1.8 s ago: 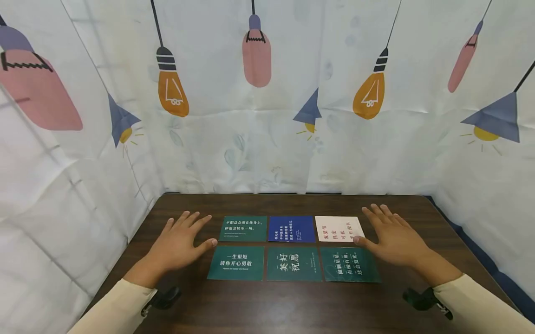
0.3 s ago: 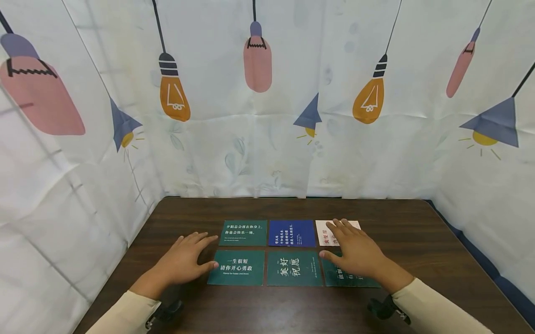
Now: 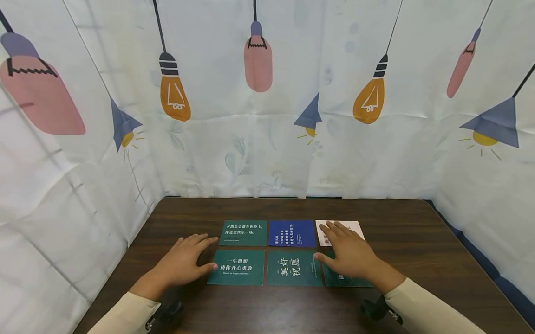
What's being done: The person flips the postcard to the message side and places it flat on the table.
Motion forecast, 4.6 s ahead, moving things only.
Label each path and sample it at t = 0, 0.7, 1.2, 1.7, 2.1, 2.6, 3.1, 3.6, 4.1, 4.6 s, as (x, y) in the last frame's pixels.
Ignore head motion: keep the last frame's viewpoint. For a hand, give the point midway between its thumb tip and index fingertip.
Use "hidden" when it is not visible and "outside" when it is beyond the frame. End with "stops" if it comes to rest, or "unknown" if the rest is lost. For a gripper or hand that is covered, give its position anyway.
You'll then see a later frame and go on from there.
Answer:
right hand: (310, 243) (298, 249) (290, 252) (283, 255) (278, 258) (272, 259) (266, 261) (260, 263) (256, 264) (252, 265)

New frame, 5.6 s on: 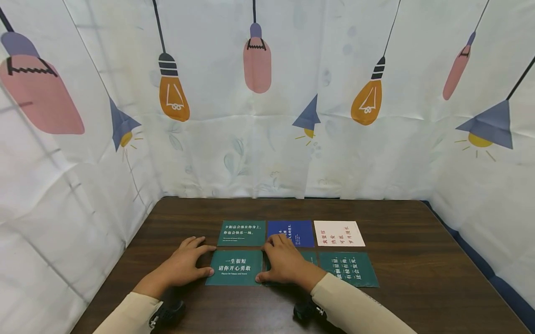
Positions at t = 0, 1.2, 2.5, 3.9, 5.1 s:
green postcard with two horizontal lines of text and white back: (235, 267) (235, 264) (237, 258) stops

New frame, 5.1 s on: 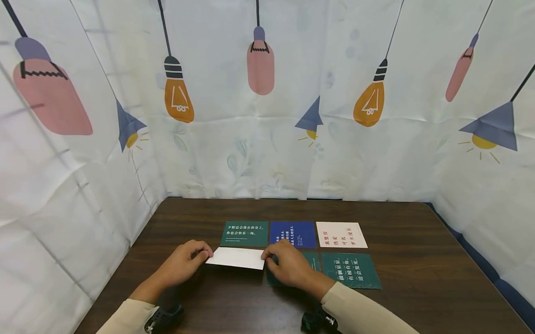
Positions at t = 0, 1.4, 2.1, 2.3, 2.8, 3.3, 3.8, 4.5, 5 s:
left hand: (201, 257) (205, 269) (205, 271) (205, 272) (205, 271) (218, 267) (231, 264) (239, 264) (245, 264)
right hand: (255, 263) (250, 272) (249, 275) (249, 274) (251, 272) (263, 265) (273, 263) (283, 263) (289, 262)

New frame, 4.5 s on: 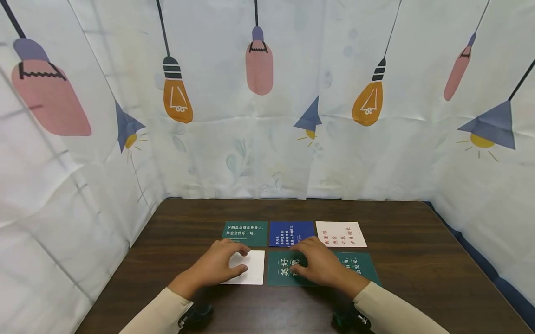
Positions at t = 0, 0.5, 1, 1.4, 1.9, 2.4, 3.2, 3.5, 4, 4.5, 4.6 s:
left hand: (239, 264) (244, 264) (251, 265) (255, 265) (260, 266) (264, 267) stops
right hand: (283, 263) (289, 262) (296, 262) (300, 262) (305, 264) stops

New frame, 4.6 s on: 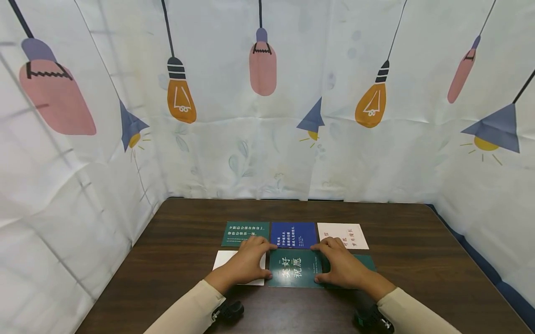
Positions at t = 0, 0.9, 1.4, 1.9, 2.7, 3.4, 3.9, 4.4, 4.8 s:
green postcard with four large characters and white back: (296, 268) (296, 266) (297, 262) (297, 261) (297, 258) (297, 257) (297, 259) stops
right hand: (305, 267) (308, 258) (311, 256) (316, 264) (315, 263) (314, 262) (315, 263) (312, 265) (311, 270)

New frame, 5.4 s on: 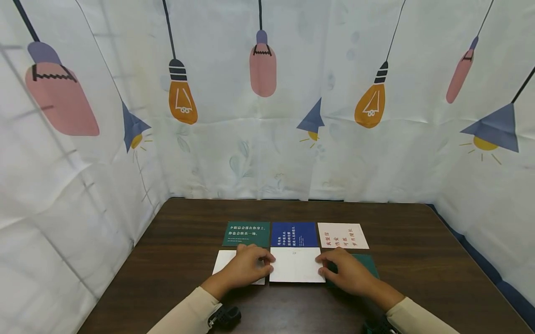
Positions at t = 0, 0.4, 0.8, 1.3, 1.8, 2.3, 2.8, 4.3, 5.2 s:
left hand: (266, 269) (266, 270) (266, 271) (266, 273) (266, 273) (272, 271) (283, 273) (309, 275) (319, 272)
right hand: (310, 270) (309, 272) (308, 273) (309, 274) (309, 274) (313, 271) (321, 270) (340, 267) (351, 267)

